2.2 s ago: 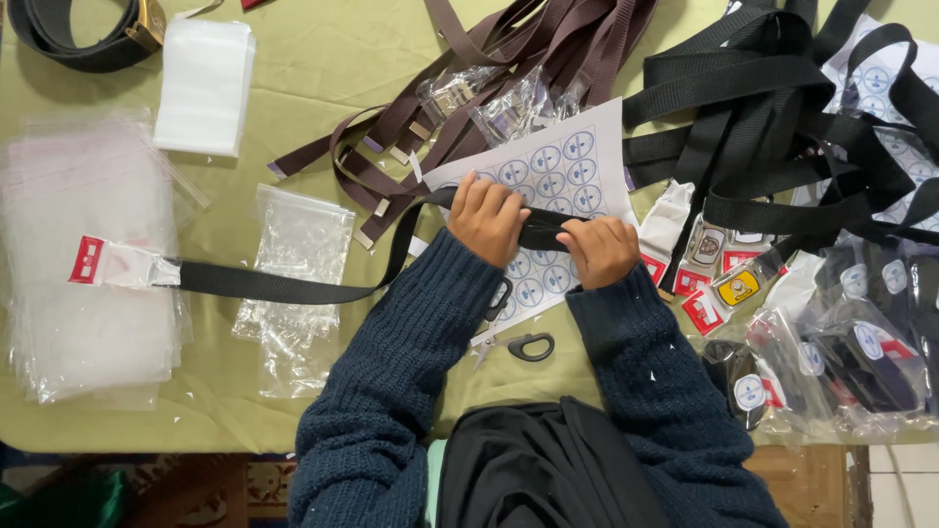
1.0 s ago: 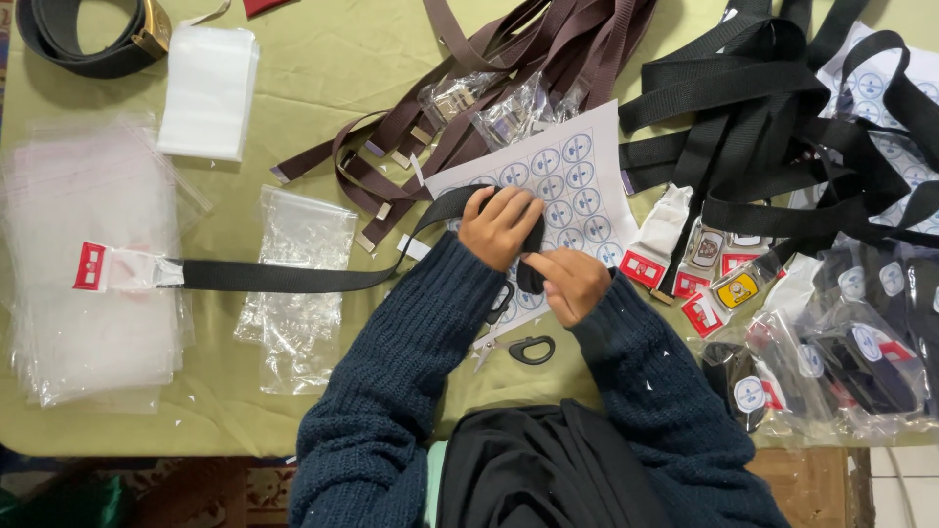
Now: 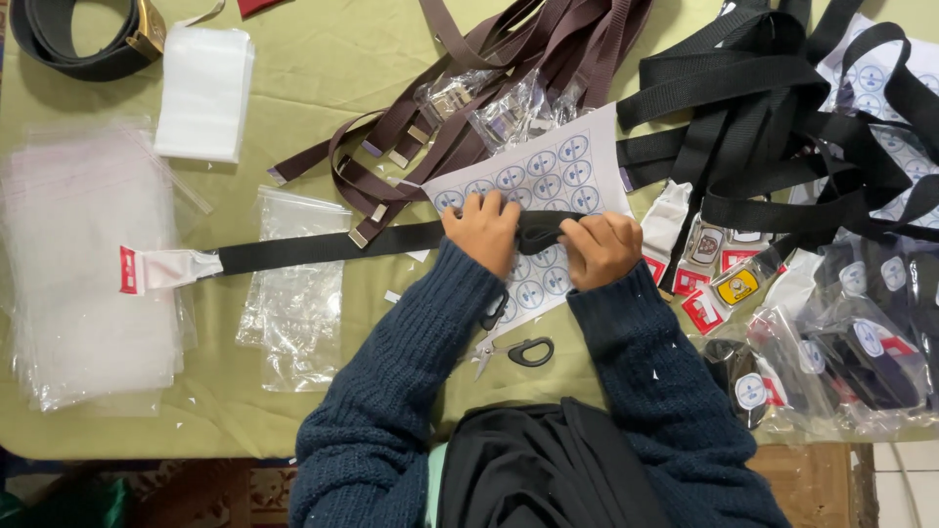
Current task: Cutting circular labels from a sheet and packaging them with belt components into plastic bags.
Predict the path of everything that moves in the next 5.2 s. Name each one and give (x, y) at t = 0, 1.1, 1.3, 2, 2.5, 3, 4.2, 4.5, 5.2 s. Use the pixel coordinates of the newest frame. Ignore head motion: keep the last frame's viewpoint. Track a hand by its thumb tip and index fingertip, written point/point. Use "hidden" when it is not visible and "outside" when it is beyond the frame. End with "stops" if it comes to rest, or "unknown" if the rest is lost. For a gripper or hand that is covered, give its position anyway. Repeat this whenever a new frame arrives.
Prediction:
black webbing belt with buckle and red tag: (425, 235) (433, 229) (440, 234) (537, 226) (539, 227) (524, 248) (548, 228) (530, 243) (527, 247)
left hand: (513, 219)/(511, 215) (517, 200)/(518, 199) (532, 220)/(537, 208) (543, 233)/(519, 221) (532, 216)/(515, 207) (537, 223)/(523, 212) (529, 215)/(531, 193) (529, 209)/(539, 193) (531, 226)/(517, 212)
right hand: (557, 236)/(561, 227) (547, 276)/(528, 254) (532, 274)/(527, 250) (553, 240)/(571, 223) (569, 248)/(562, 218) (537, 273)/(528, 245) (546, 243)/(581, 209) (550, 265)/(535, 242) (524, 271)/(545, 250)

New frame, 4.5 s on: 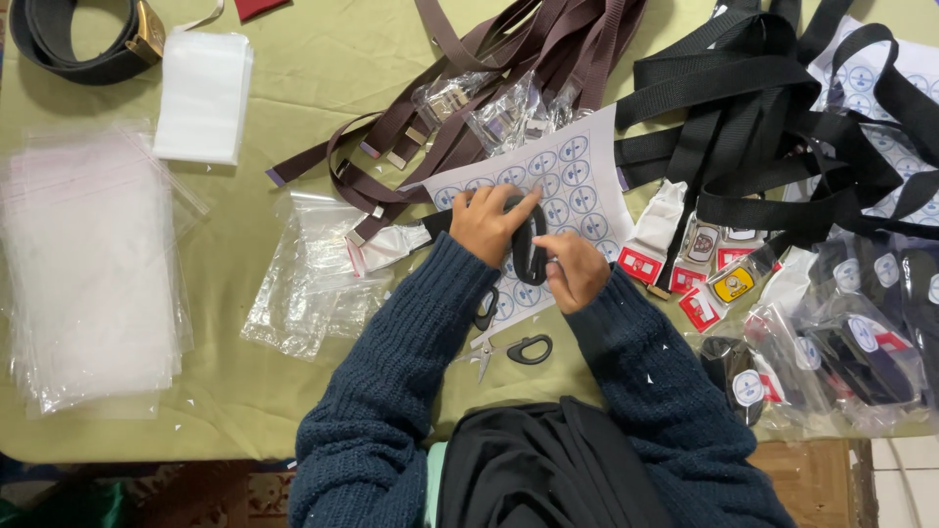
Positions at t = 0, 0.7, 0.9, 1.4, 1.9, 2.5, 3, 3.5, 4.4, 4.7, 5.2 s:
black webbing belt with buckle and red tag: (528, 241) (526, 245) (535, 234) (551, 224) (525, 236) (537, 216) (538, 217) (539, 218) (541, 222) (536, 222) (549, 210)
left hand: (527, 207)/(537, 192) (530, 224)/(516, 211) (524, 214)/(506, 216) (521, 231)/(507, 211) (516, 227)/(492, 201) (497, 231)/(524, 196) (518, 258)/(530, 202) (511, 237)/(524, 187) (513, 244)/(521, 182) (516, 238)/(517, 187) (509, 242)/(534, 193)
right hand: (549, 263)/(534, 240) (523, 269)/(544, 248) (532, 256)/(555, 242) (547, 235)/(589, 213) (516, 277)/(533, 239) (537, 254)/(551, 239) (537, 253)/(551, 246) (537, 256)/(550, 248) (545, 258)/(553, 247) (530, 264)/(543, 253) (550, 252)/(555, 233)

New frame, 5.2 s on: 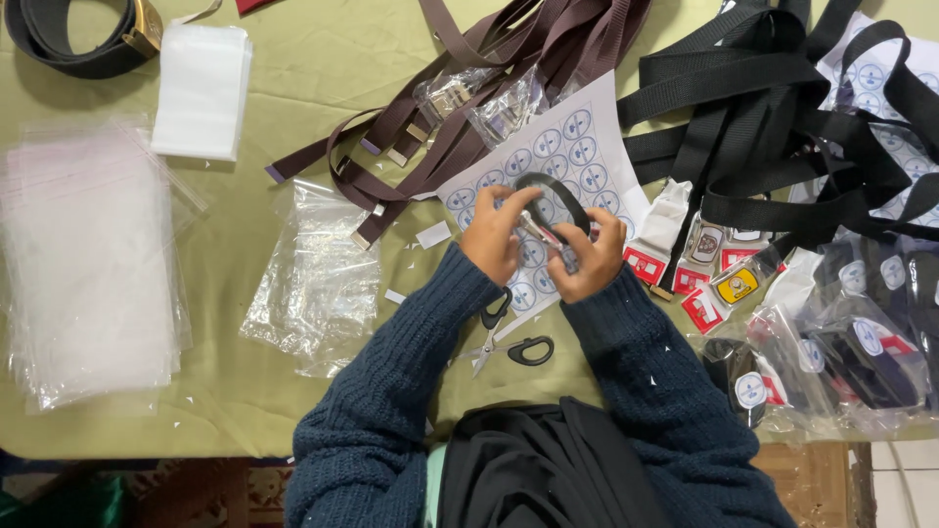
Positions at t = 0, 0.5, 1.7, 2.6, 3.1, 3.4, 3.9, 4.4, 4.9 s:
black webbing belt with buckle and red tag: (552, 208) (545, 214) (574, 220) (566, 215) (568, 218) (581, 223) (568, 217) (560, 209) (584, 201)
clear self-seal plastic bag: hidden hidden hidden (207, 197) (354, 118) (402, 157) (436, 152) (507, 124) (541, 124)
left hand: (510, 240)/(537, 191) (533, 253)/(525, 229) (550, 249)/(548, 214) (246, 197)/(238, 189) (401, 154)/(388, 172) (476, 188)/(469, 202) (527, 233)/(522, 220) (576, 245)/(574, 250) (574, 241)/(564, 252)
right hand: (551, 250)/(557, 231) (566, 239)/(570, 218) (584, 245)/(589, 216) (547, 250)/(554, 221) (572, 258)/(569, 225) (596, 268)/(594, 234) (569, 252)/(561, 227) (589, 240)/(579, 220) (622, 212)/(604, 213)

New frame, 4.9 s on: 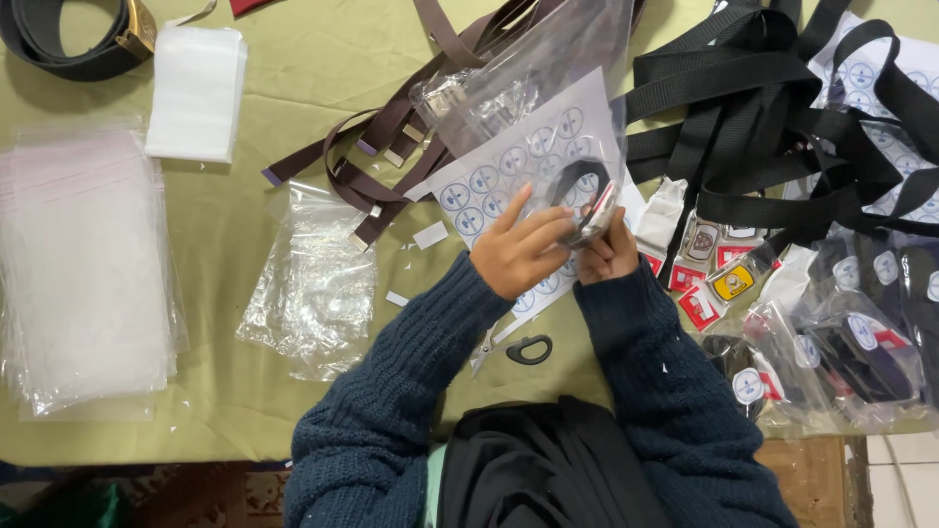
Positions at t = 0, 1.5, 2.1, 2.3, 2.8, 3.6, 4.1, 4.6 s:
black webbing belt with buckle and red tag: (582, 201) (575, 205) (567, 222) (555, 219) (582, 212) (558, 224) stops
clear self-seal plastic bag: (540, 125) (515, 160) (532, 151) (534, 143) (549, 159) (553, 209) (573, 247) (577, 255)
left hand: (574, 240)/(564, 252) (576, 265)/(538, 164) (518, 265)/(551, 170) (561, 274)/(542, 168) (561, 305)/(557, 181) (546, 299)/(550, 170) (482, 299)/(544, 161) (520, 309)/(563, 227)
right hand: (621, 212)/(602, 213) (571, 248)/(588, 223) (584, 270)/(567, 244) (567, 271)/(559, 249) (573, 283)/(592, 229) (573, 267)/(562, 245) (579, 267)/(561, 252) (550, 270)/(554, 250)

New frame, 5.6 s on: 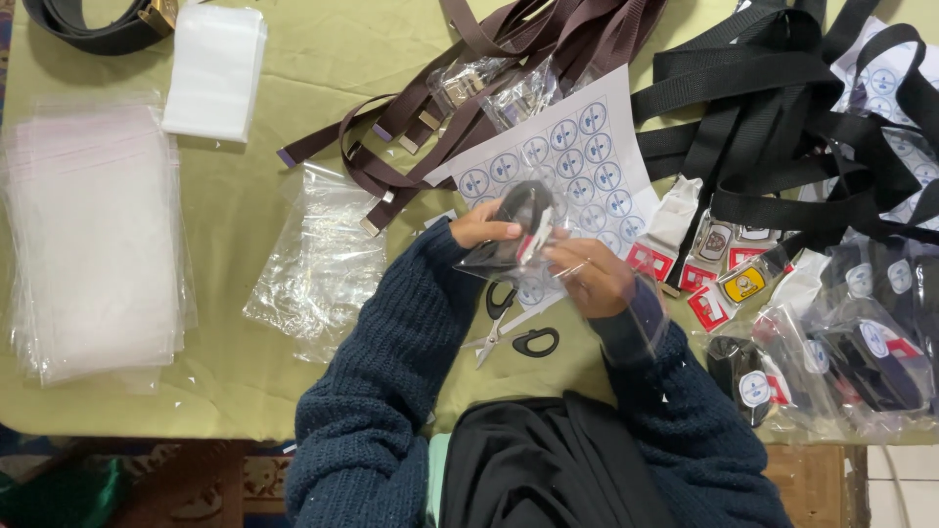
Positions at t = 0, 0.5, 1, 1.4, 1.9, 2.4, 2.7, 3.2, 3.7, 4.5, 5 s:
black webbing belt with buckle and red tag: (524, 223) (481, 186) (499, 198) (493, 193) (502, 209) (526, 218) (580, 256) (584, 251) (585, 255) (574, 246) (571, 244)
clear self-seal plastic bag: (565, 271) (580, 186) (601, 185) (598, 159) (611, 160) (644, 171) (661, 182) (638, 186) (640, 180) stops
left hand: (522, 233)/(547, 197) (472, 186)/(510, 140) (502, 216)/(522, 147) (497, 203)/(510, 140) (500, 217)/(514, 139) (496, 208)/(537, 152) (525, 203)/(533, 179) (545, 210)/(550, 200) (550, 217)/(549, 215) (545, 205)/(534, 186) (534, 205)/(537, 189)
right hand: (548, 262)/(546, 256) (652, 235)/(649, 226) (646, 229)/(686, 206) (671, 231)/(722, 201) (602, 248)/(602, 235) (626, 241)/(627, 239) (684, 226)/(685, 225) (664, 208)/(679, 196) (666, 212)/(703, 191) (666, 210)/(714, 197) (668, 215)/(727, 199)

